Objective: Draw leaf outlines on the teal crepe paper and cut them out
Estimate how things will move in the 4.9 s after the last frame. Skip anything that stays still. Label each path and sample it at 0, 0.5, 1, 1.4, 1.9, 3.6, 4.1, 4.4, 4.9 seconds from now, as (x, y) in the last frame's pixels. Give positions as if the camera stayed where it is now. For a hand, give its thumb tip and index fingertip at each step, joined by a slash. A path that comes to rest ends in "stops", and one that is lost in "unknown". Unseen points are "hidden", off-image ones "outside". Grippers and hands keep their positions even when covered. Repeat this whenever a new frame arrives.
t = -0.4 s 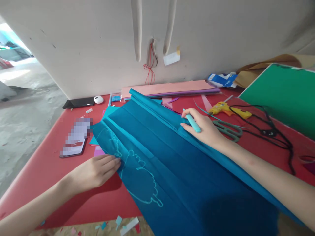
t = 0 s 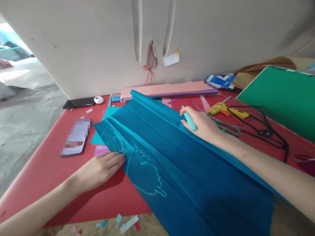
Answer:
teal crepe paper sheet: (182, 167) (181, 173) (181, 175) (182, 174) (180, 169) (185, 165) (185, 165) (187, 168) (187, 166)
mint green marker: (189, 119) (166, 139) (161, 135) (161, 137) (159, 143) (104, 110) (105, 112) stops
green-handled scissors: (221, 125) (221, 125) (221, 125) (221, 125) (221, 125) (212, 126) (205, 126) (201, 126) (193, 127)
left hand: (117, 166)/(127, 162) (115, 165)/(127, 161) (116, 163)/(127, 162) (100, 120)/(99, 115) (98, 109)/(96, 106) (102, 112)/(100, 108) (119, 140)/(125, 144) (138, 203)/(140, 199) (151, 203)/(146, 204)
right hand: (182, 121)/(179, 118) (173, 141)/(159, 139) (163, 142)/(154, 143) (165, 145)/(155, 146) (165, 148)/(159, 145) (219, 124)/(222, 121) unknown

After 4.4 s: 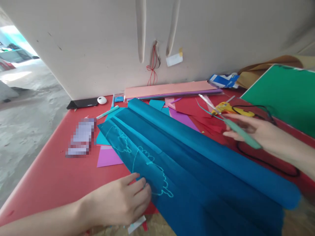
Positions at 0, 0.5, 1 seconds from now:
teal crepe paper sheet: (193, 167) (193, 166) (186, 130)
green-handled scissors: (207, 125) (198, 125) (183, 100)
left hand: (146, 202)/(147, 198) (158, 202)/(154, 204) outside

